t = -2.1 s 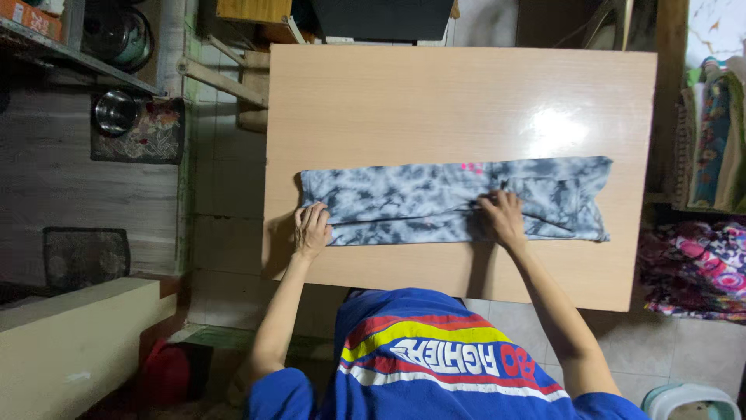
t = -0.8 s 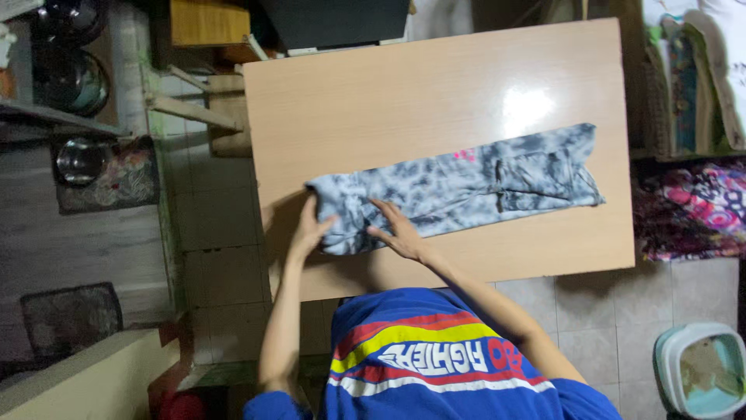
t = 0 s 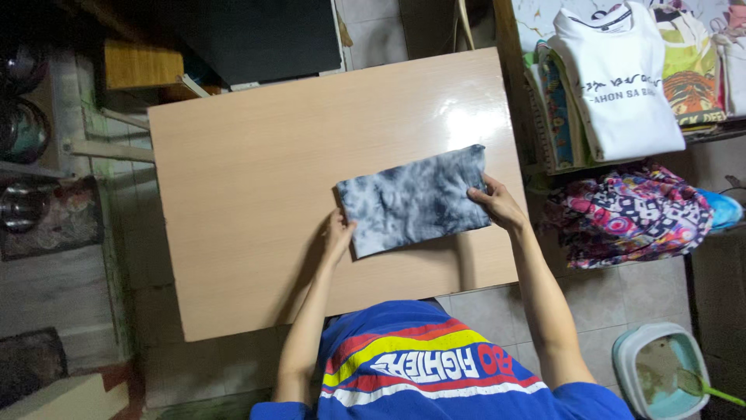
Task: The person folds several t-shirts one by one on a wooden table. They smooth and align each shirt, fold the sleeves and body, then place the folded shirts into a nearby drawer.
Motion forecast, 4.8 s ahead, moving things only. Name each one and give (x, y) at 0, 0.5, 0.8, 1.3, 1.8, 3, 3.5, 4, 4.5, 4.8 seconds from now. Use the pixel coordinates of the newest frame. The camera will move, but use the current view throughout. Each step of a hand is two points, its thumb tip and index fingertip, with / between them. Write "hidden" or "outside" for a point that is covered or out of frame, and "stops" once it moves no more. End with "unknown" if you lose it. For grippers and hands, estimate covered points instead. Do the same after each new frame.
gray tie-dye t-shirt: (414, 202) (437, 197) (436, 198) (436, 199) (435, 197) (420, 198) (415, 191) stops
left hand: (356, 221)/(345, 209) (372, 218)/(349, 206) (370, 202)/(358, 179) (369, 180)/(366, 184) (360, 175)/(347, 168) (399, 252)/(394, 236) (387, 192)/(381, 195) (380, 163)/(373, 164) (378, 146)/(371, 145) (377, 130)/(373, 130)
right hand: (472, 193)/(468, 176) (500, 187)/(498, 174) (494, 188)/(501, 170) (458, 182)/(462, 158) (458, 181)/(463, 157) (462, 165)/(461, 169) (449, 134)/(451, 143) (449, 130)/(448, 124) (452, 125)/(443, 119) (453, 120)/(452, 117)

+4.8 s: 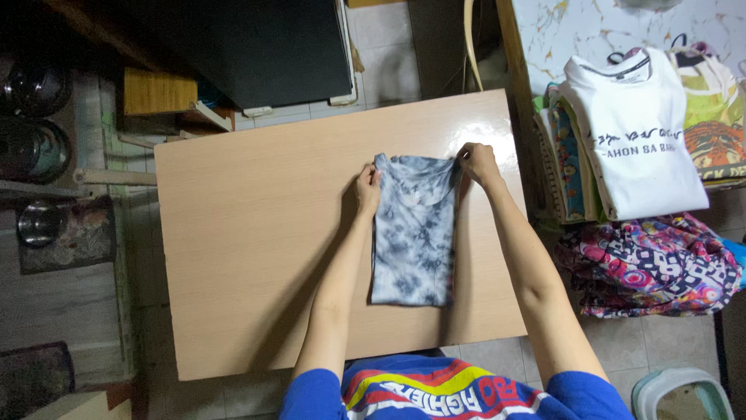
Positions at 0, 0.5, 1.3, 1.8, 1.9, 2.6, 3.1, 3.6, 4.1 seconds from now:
gray tie-dye t-shirt: (414, 231) (414, 224) (413, 215) (412, 217) (413, 215) (409, 216) (409, 216) (515, 279) (720, 228)
left hand: (381, 169)/(378, 168) (379, 209)/(377, 212) (378, 202)/(372, 204) (384, 150)/(381, 151) (379, 150)/(379, 147) (374, 260)/(368, 261) (389, 256)/(386, 246) (483, 292)/(488, 274) (735, 221)/outside
right hand: (462, 159)/(460, 156) (468, 160)/(467, 153) (462, 200)/(472, 196) (472, 155)/(477, 155) (476, 158)/(483, 153) (418, 247)/(435, 225) (426, 261)/(435, 245) (568, 291)/(551, 283) outside

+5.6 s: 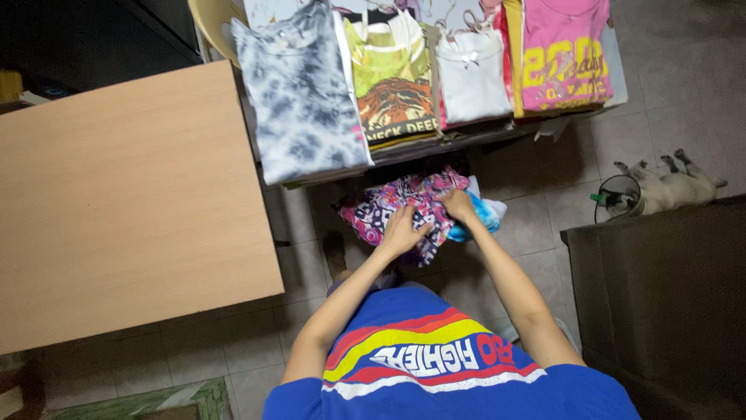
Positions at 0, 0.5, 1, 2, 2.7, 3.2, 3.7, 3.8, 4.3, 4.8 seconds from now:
pink multicolor patterned garment: (402, 213) (378, 221) (301, 241) (321, 238) (324, 239) (365, 221) (431, 209) stops
blue tie-dye garment: (480, 217) (445, 219) (431, 217) (582, 172) (485, 210) (564, 264) (557, 280) (530, 285) (582, 221) (442, 196)
light gray PEACE t-shirt with navy trim: hidden (491, 205) (491, 205) (491, 205) (421, 218) (608, 235) (631, 268) (569, 249) (466, 219) (244, 181)
left hand: (428, 225)/(412, 208) (325, 220)/(341, 211) (245, 239)/(269, 212) (263, 235)/(292, 213) (262, 240)/(283, 225) (369, 207)/(383, 201) (489, 242)/(490, 208) (495, 238)/(502, 208) (382, 157)/(413, 148) (130, 193)/(167, 148)
right hand: (432, 190)/(444, 194) (457, 228)/(463, 201) (445, 228)/(447, 222) (549, 183)/(542, 177) (424, 195)/(432, 194) (685, 219)/(688, 198) (606, 201)/(636, 178) (542, 224)/(548, 182) (694, 202)/(709, 194) (434, 262)/(433, 246)

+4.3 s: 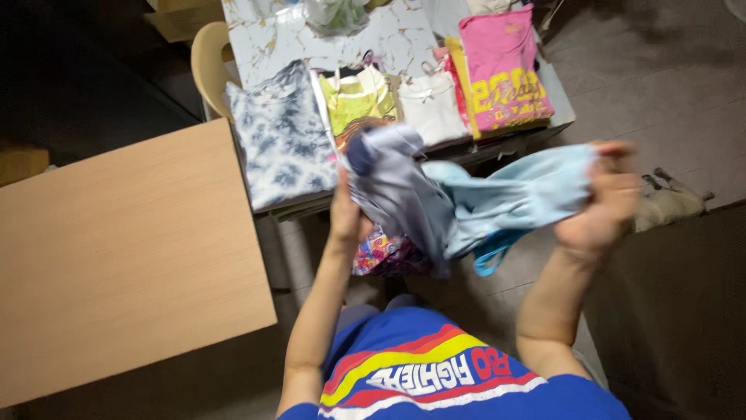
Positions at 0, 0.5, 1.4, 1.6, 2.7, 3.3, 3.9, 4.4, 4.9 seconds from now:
blue tie-dye garment: (513, 198) (410, 218) (385, 230) stops
light gray PEACE t-shirt with navy trim: (399, 192) (217, 184) (75, 267) (66, 272) outside outside outside outside outside
left hand: (341, 169)/(368, 160) (123, 202)/(155, 164) (184, 288)/(171, 287) (163, 288)/(160, 288) (53, 272)/(45, 277) (57, 260)/(55, 256) (15, 242)/(21, 236) (9, 263)/(19, 257) outside
right hand: (589, 164)/(597, 155) (416, 281)/(415, 267) (234, 297)/(224, 282) (227, 262)/(226, 261) (107, 261)/(111, 258) (25, 313)/(9, 314) (113, 315)/(107, 291) (48, 237)/(61, 211) (8, 225)/(23, 194)

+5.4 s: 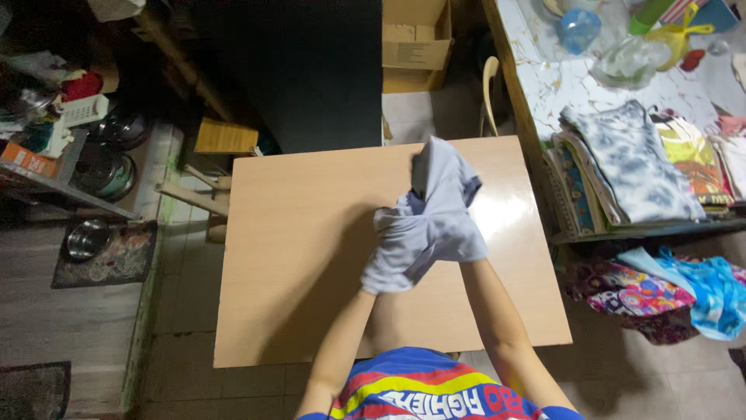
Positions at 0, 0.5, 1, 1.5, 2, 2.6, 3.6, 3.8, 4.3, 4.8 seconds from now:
light gray PEACE t-shirt with navy trim: (428, 218) (406, 244) (416, 259) (418, 256) (432, 246) (400, 251) (407, 215) (411, 209) (399, 187) (397, 94)
left hand: (385, 228)/(387, 222) (355, 235)/(361, 228) (369, 234)/(376, 230) (384, 235)/(393, 233) (371, 235)/(382, 236) (236, 246)/(250, 245) (355, 268)/(351, 264) (341, 241)/(341, 244) (274, 136)/(279, 132) (184, 81)/(177, 67)
right hand: (433, 179)/(436, 147) (449, 199)/(442, 181) (449, 241)/(444, 227) (422, 288)/(417, 260) (488, 239)/(487, 226) (546, 236)/(536, 207) (483, 274)/(476, 263) (493, 246)/(490, 241) (566, 94)/(566, 92) (609, 11)/(606, 16)

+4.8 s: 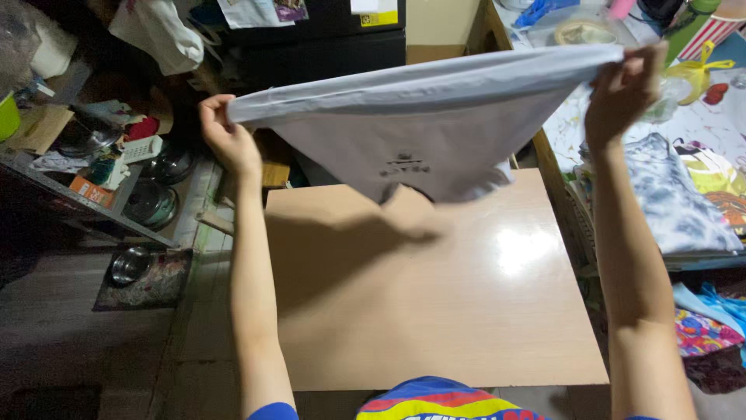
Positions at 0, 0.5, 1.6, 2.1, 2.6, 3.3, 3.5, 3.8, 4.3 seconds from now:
light gray PEACE t-shirt with navy trim: (420, 128) (418, 155) (391, 250) (387, 252) (389, 248) (394, 250) (394, 250) (395, 248) (399, 239)
left hand: (238, 117)/(234, 105) (274, 121)/(284, 111) (374, 281)/(365, 259) (438, 304)/(434, 301) (423, 279)/(427, 289) (430, 309)/(432, 309) (425, 307)/(429, 306) (430, 327)/(433, 314) (425, 302)/(426, 298)
right hand: (606, 59)/(604, 63) (579, 93)/(577, 83) (422, 330)/(414, 307) (456, 299)/(457, 293) (454, 304)/(453, 295) (446, 305)/(449, 292) (456, 300)/(450, 287) (458, 296)/(454, 289) (471, 277)/(463, 276)

